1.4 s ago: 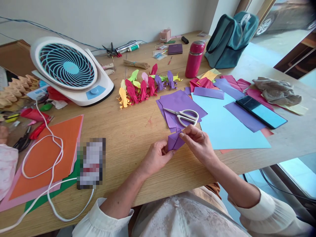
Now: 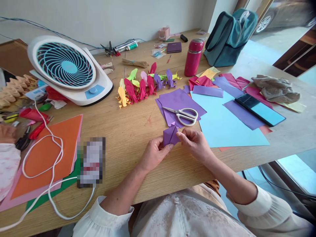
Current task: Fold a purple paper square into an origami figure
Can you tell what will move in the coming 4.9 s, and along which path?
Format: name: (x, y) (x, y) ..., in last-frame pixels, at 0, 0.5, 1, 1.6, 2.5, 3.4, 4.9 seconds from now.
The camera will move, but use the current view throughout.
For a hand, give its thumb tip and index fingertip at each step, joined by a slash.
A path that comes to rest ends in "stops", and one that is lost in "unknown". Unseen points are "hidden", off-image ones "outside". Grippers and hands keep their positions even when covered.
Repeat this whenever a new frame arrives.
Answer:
folded purple origami paper: (171, 136) (173, 139) (174, 133) (176, 130) (175, 129) (171, 131) (166, 144)
left hand: (174, 145)/(171, 147) (175, 150)/(169, 153) (175, 146)/(170, 150) (170, 142)/(165, 149) (172, 143)/(169, 148) (166, 136)/(163, 143) (161, 136)/(162, 134)
right hand: (176, 132)/(186, 143) (177, 131)/(188, 142) (177, 131)/(186, 141) (173, 136)/(180, 143) (170, 140)/(177, 147) (177, 129)/(170, 124) (173, 136)/(165, 137)

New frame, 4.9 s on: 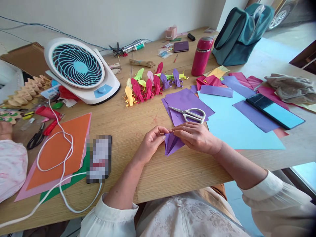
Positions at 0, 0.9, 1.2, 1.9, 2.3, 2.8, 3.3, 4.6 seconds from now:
folded purple origami paper: (172, 144) (170, 138) (172, 138) (172, 133) (174, 135) (174, 137) (173, 137) (170, 144)
left hand: (168, 135)/(168, 134) (165, 129)/(167, 126) (174, 140)/(168, 126) (181, 150)/(183, 150) (178, 149)/(181, 147) (170, 144)/(170, 136) (170, 141)/(172, 134) (169, 136)/(179, 135)
right hand: (180, 136)/(171, 137) (177, 132)/(175, 133) (177, 132)/(175, 133) (179, 131)/(178, 133) (178, 134)/(178, 134) (178, 134)/(184, 136) unknown

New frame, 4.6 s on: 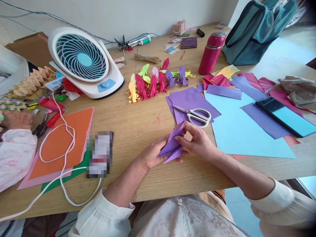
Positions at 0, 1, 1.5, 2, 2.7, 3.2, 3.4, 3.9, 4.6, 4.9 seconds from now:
folded purple origami paper: (172, 145) (173, 151) (172, 156) (173, 158) (172, 158) (172, 156) (172, 155) stops
left hand: (172, 137)/(183, 136) (174, 140)/(184, 137) (176, 145)/(185, 142) (179, 146)/(183, 150) (180, 145)/(182, 153) (180, 145)/(187, 149) (181, 144)/(187, 147) (180, 142)/(184, 151) (178, 140)/(182, 147) (178, 140)/(184, 146)
right hand: (177, 136)/(179, 137) (175, 138)/(177, 142) (175, 140)/(176, 144) (177, 138)/(179, 141) (180, 136)/(181, 139) (181, 135)/(182, 138) (181, 134)/(183, 139) (178, 138)/(180, 139) (178, 137)/(179, 140) (180, 135)/(180, 137)

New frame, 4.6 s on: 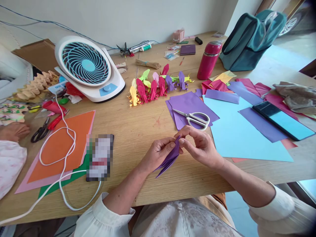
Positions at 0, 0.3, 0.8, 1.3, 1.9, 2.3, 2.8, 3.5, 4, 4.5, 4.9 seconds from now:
folded purple origami paper: (170, 158) (169, 158) (169, 158) (169, 160) (168, 163) (168, 163) (171, 164) (182, 155) (177, 154) stops
left hand: (178, 143)/(182, 150) (177, 143)/(184, 149) (177, 142)/(183, 148) (178, 143)/(183, 148) (177, 144)/(182, 147) (178, 144)/(180, 150) (180, 146)/(184, 147) (183, 158)/(187, 142) (179, 152)/(188, 147) (178, 147)/(182, 144) (178, 149)/(178, 146)
right hand: (178, 140)/(178, 142) (179, 138)/(179, 140) (180, 137)/(180, 141) (181, 136)/(182, 142) (181, 136)/(181, 142) (175, 141)/(179, 143) (180, 136)/(183, 145) (190, 142)/(187, 143) (187, 149)/(184, 150) (178, 146)/(176, 147) (177, 150)/(175, 152)

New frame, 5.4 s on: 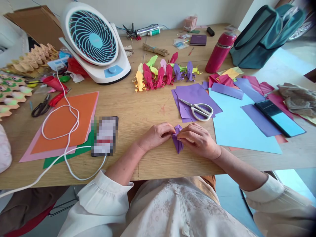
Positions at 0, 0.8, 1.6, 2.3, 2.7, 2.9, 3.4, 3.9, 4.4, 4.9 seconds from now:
folded purple origami paper: (177, 138) (179, 136) (180, 136) (185, 133) (182, 125) (181, 124) (180, 122) (179, 122) (180, 124) (181, 125)
left hand: (173, 134)/(176, 136) (172, 136)/(173, 139) (178, 139)/(175, 135) (183, 129)/(183, 127) (176, 123)/(182, 119) (177, 124)/(180, 121) (173, 122)/(175, 122) (174, 121)/(175, 123) stops
right hand: (181, 138)/(179, 139) (180, 147)/(178, 148) (184, 150)/(179, 151) (191, 128)/(188, 124) (186, 120)/(185, 124) (183, 122)/(182, 123) (187, 119)/(187, 120) (186, 120)/(186, 121) (185, 120)/(185, 122) (183, 122)/(183, 125)

